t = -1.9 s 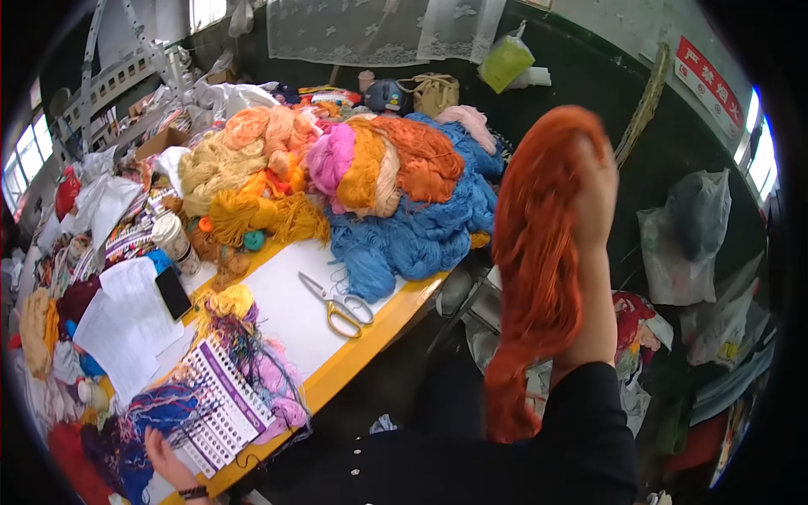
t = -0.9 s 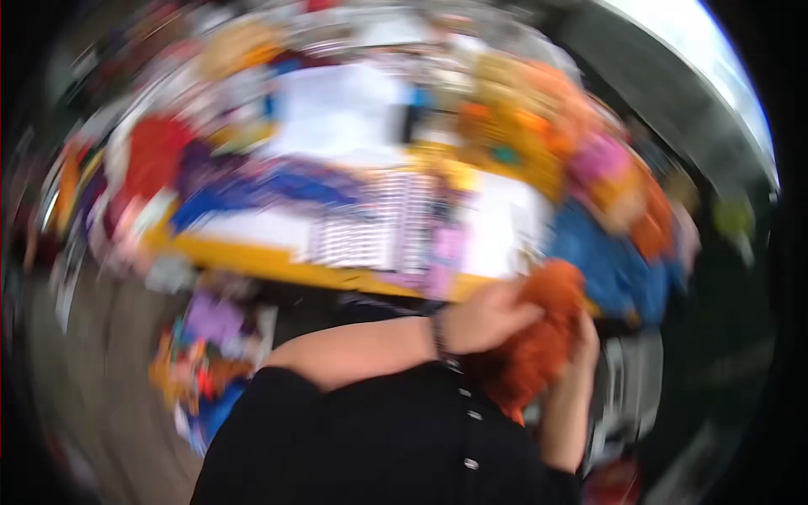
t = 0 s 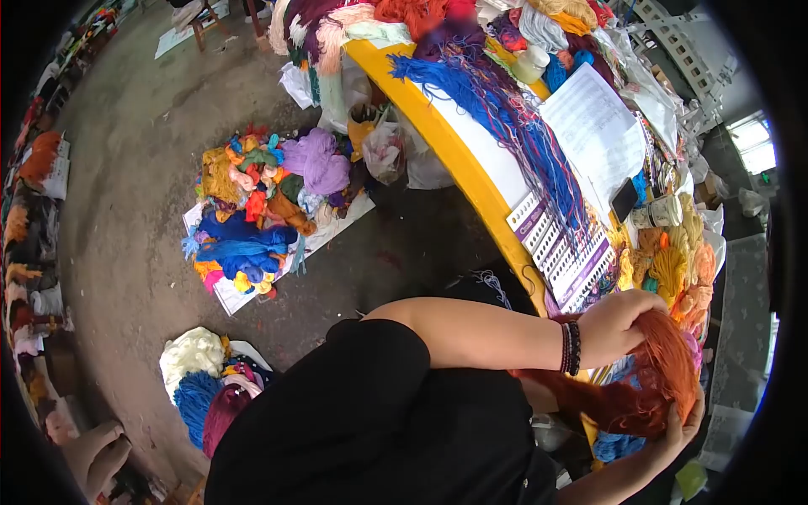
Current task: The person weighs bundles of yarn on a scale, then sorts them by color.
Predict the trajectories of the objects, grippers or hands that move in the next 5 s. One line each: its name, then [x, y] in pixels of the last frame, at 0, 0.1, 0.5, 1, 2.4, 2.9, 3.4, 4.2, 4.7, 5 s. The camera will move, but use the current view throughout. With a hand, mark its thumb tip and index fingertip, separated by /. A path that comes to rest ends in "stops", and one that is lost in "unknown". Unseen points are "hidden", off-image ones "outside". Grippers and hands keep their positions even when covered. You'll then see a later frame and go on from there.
rust-orange yarn hank: [650, 376] [650, 372] [621, 396] [617, 373] [617, 404] [641, 416] [639, 398] [605, 398] [595, 373] [634, 303]
left hand: [640, 332]/[659, 316] [639, 339]/[663, 312] [632, 374]/[650, 350] [641, 342]/[645, 330] [653, 375]/[658, 369] [639, 419]/[670, 380] [637, 399]/[662, 380] [617, 376]/[625, 358] [600, 348]/[603, 376] [726, 233]/[710, 225]
right hand: [675, 408]/[693, 380] [680, 404]/[699, 373] [655, 396]/[670, 363] [643, 375]/[639, 346] [618, 419]/[626, 379] [670, 421]/[675, 388] [654, 412]/[651, 386] [612, 414]/[610, 396] [606, 380]/[602, 363] [577, 351]/[560, 348]

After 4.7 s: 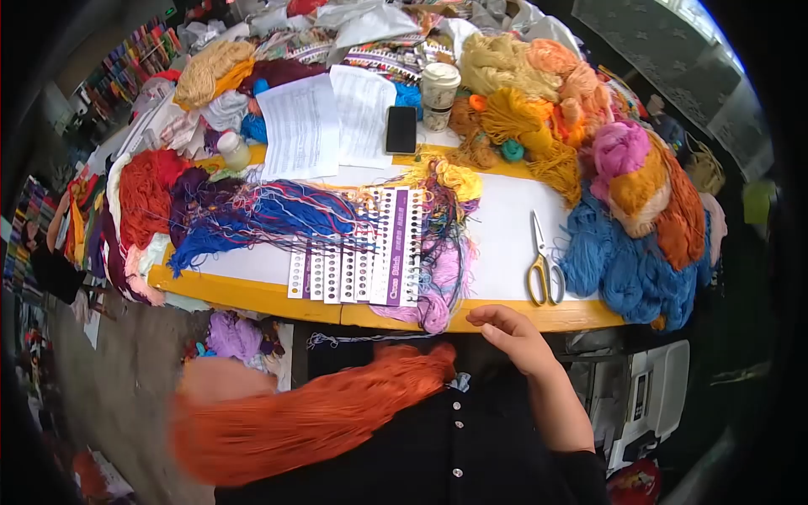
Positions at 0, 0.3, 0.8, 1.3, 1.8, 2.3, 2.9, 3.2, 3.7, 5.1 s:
rust-orange yarn hank: [297, 423] [257, 351] [178, 295] [59, 254] [50, 304] [78, 399] [155, 454] [211, 468] [215, 457] [208, 410]
coral twisted yarn skein: hidden hidden hidden hidden hidden hidden [176, 365] [176, 365] [178, 371] [198, 396]
mustard-yellow yarn skein: [193, 398] [193, 398] [193, 398] [193, 398] [193, 398] [193, 398] [193, 398] [193, 398] [193, 398] [212, 395]
left hand: [218, 427]/[246, 441] [111, 328]/[122, 327] [49, 236]/[33, 238] [58, 210]/[52, 210] [47, 310]/[52, 299] [69, 419]/[75, 412] [150, 473]/[157, 476] [197, 491]/[208, 497] [197, 471]/[210, 479] [190, 393]/[202, 398]
right hand: [484, 331]/[473, 314] [437, 328]/[433, 332] [407, 340]/[392, 339] [196, 284]/[208, 286] [183, 301]/[193, 306] [149, 342]/[158, 343] [161, 366]/[166, 362] [177, 360]/[180, 355] [183, 372]/[187, 363] [186, 371]/[190, 364]

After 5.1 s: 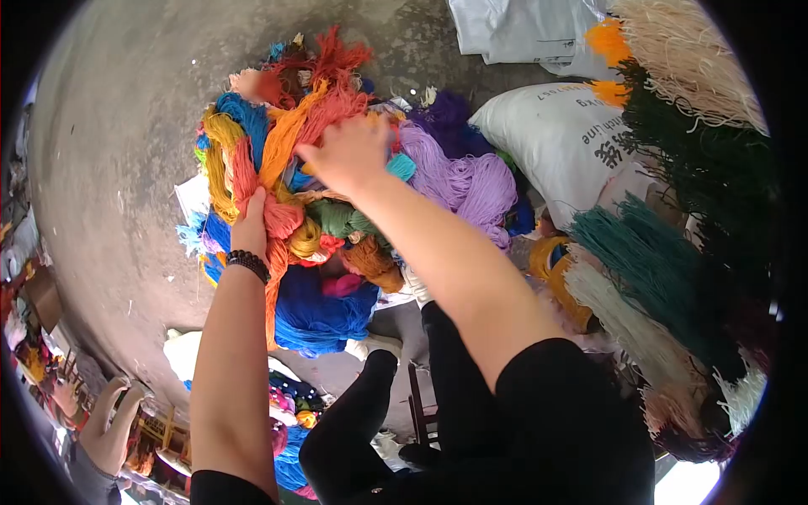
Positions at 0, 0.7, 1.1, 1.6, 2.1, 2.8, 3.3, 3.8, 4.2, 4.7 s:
rust-orange yarn hank: [274, 280] [279, 261] [280, 263] [281, 282] [267, 307] [272, 313] [271, 314] [263, 320] stops
coral twisted yarn skein: [268, 208] [261, 220] [255, 222] [243, 214] [234, 214] [238, 215] [236, 215] [227, 216] stops
orange twisted yarn skein: hidden hidden [314, 186] [291, 212] [289, 242] [293, 242] [291, 240] [262, 248] stops
long red-orange yarn hank: [336, 61] [336, 61] [336, 61] [336, 61] [336, 61] [336, 61] [336, 61] [336, 61] [318, 148] [325, 163]
steel-blue yarn skein: hidden hidden hidden [320, 221] [310, 234] [320, 235] [320, 235] [287, 248] [294, 246] [294, 246]
turquoise yarn skein: [401, 165] [401, 165] [401, 165] [401, 165] [330, 227] [341, 233] [348, 236] [322, 252] [339, 263] [339, 263]
light blue yarn skein: hidden [276, 168] [292, 175] stops
loose coral yarn bundle: [331, 111] [249, 115] stops
amber and blue yarn bundle: [280, 136] [219, 183] [220, 179] stops
left hand: [256, 188]/[264, 199] [251, 199]/[265, 203] [253, 203]/[262, 205] [294, 215]/[285, 219] [267, 227]/[268, 220] [271, 224]/[267, 217] [269, 224]/[268, 219] [251, 229]/[257, 230] stops
right hand: [309, 149]/[332, 131] [282, 133]/[295, 116] [321, 215]/[337, 173] [300, 279]/[289, 252] [321, 236]/[324, 215] [360, 198]/[344, 180] [353, 204]/[343, 196] [303, 296]/[302, 282] [319, 228]/[333, 222] [349, 198]/[357, 195]

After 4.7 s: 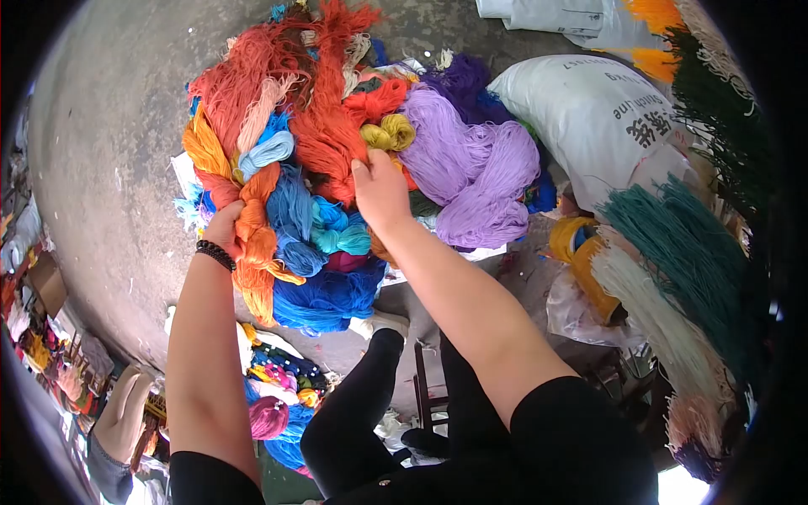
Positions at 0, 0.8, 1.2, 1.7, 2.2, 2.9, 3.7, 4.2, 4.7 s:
rust-orange yarn hank: [256, 295] [257, 301] [258, 303] [277, 256] [275, 257] [246, 290] [272, 258] [248, 290] [245, 289]
coral twisted yarn skein: [221, 189] [215, 181] [212, 178] [246, 197] [238, 204] [221, 214] [233, 198] [221, 197] [215, 196]
mustard-yellow yarn skein: hidden hidden hidden [282, 196] [282, 196] [296, 180] [270, 188] [256, 203] [250, 206]
orange twisted yarn skein: [256, 218] [216, 204] [243, 203] [301, 171] [296, 154] [326, 154] stops
long red-orange yarn hank: [328, 126] [307, 65] stops
steel-blue yarn skein: [292, 217] [240, 232] [275, 221] hidden hidden [320, 232] stops
turquoise yarn skein: [340, 230] [252, 280] [299, 288] hidden hidden hidden hidden hidden hidden
light blue yarn skein: [266, 151] [227, 147] [248, 126] [278, 136] stops
left hand: [246, 203]/[257, 203] [217, 194]/[234, 193] [238, 191]/[248, 193] [278, 219]/[272, 197] [249, 229]/[263, 208] [216, 245]/[226, 221] [270, 217]/[246, 201] [246, 225]/[248, 201] [239, 227]/[252, 210]
right hand: [353, 163]/[363, 161] [239, 273]/[262, 239] [288, 252]/[296, 242] [327, 229]/[300, 194] [287, 236]/[275, 183] [327, 189]/[303, 169] [291, 272]/[269, 239] [359, 209]/[364, 169] [345, 191]/[349, 154]

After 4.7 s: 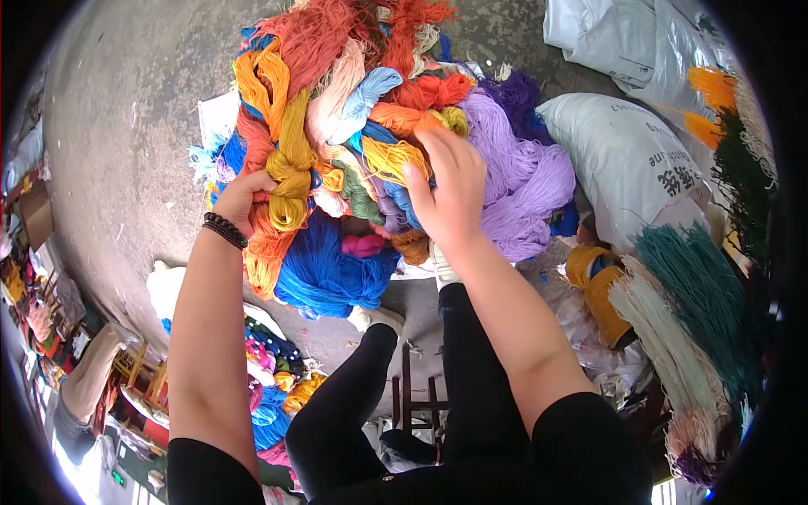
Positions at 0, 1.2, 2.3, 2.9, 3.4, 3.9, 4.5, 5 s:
rust-orange yarn hank: [266, 252] [265, 258] [269, 255] [286, 249] [266, 258] stops
coral twisted yarn skein: [255, 143] [261, 150] [267, 163] [282, 167] [260, 157] [277, 150] stops
mustard-yellow yarn skein: [290, 164] [301, 170] [334, 159] [342, 178] [348, 195] [325, 154] [320, 164] [322, 163]
small golden-yellow yarn skein: [394, 159] hidden [403, 160] [403, 160] [403, 160] [403, 160] [411, 151] [369, 186]
amber and blue yarn bundle: [260, 82] [260, 82] [260, 82] [265, 91] [286, 87] [277, 83] stops
left hand: [276, 183]/[291, 169] [289, 195]/[289, 154] [258, 210]/[265, 161] [278, 219]/[288, 165] [247, 210]/[247, 155] [332, 189]/[271, 162] [318, 191]/[273, 158] [325, 190]/[282, 161]
right hand: [408, 169]/[424, 134] [335, 144]/[342, 127] [342, 171]/[346, 137] [312, 161]/[294, 122] [324, 144]/[321, 105] [341, 239]/[332, 214] [440, 172]/[465, 134] [384, 235]/[383, 222]

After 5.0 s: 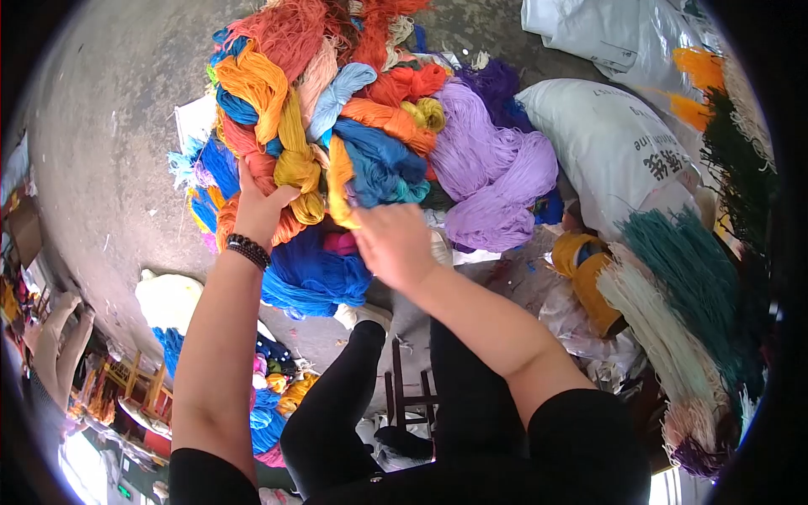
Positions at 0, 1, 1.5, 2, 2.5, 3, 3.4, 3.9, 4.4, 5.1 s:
coral twisted yarn skein: [249, 151] [238, 135] [238, 137] [241, 139] [234, 135] [235, 136] [242, 143] [245, 152] [244, 155] hidden
mustard-yellow yarn skein: [297, 162] [277, 139] [277, 141] [277, 140] [265, 131] [267, 132] [281, 135] [285, 144] [286, 147] [252, 105]
orange twisted yarn skein: [389, 124] [386, 135] [381, 147] [316, 159] [292, 178] [294, 179] [318, 177] [321, 224] [324, 224] hidden
small golden-yellow yarn skein: [340, 183] [292, 167] [292, 167] hidden hidden hidden hidden hidden hidden hidden
long red-orange yarn hank: [376, 32] [376, 32] [376, 32] [376, 32] [376, 32] [369, 102] [369, 103] [345, 89] [351, 90] [316, 96]
turquoise yarn skein: [409, 191] [409, 191] [409, 191] [409, 191] [392, 193] [420, 194] stops
left hand: [299, 189]/[257, 163] [261, 193]/[266, 162] [261, 192]/[268, 161] [310, 181]/[246, 156] [275, 183]/[241, 147] [279, 186]/[244, 145] [305, 183]/[246, 160] [315, 190]/[237, 183] [318, 196]/[235, 189] [269, 192]/[238, 147]
right hand: [360, 231]/[358, 218] [406, 181]/[418, 149] [394, 193]/[406, 171] [287, 236]/[288, 227] [367, 200]/[384, 179] [371, 177]/[394, 140] [375, 169]/[390, 146] [306, 168]/[291, 130] [317, 165]/[317, 119] [234, 195]/[236, 144]

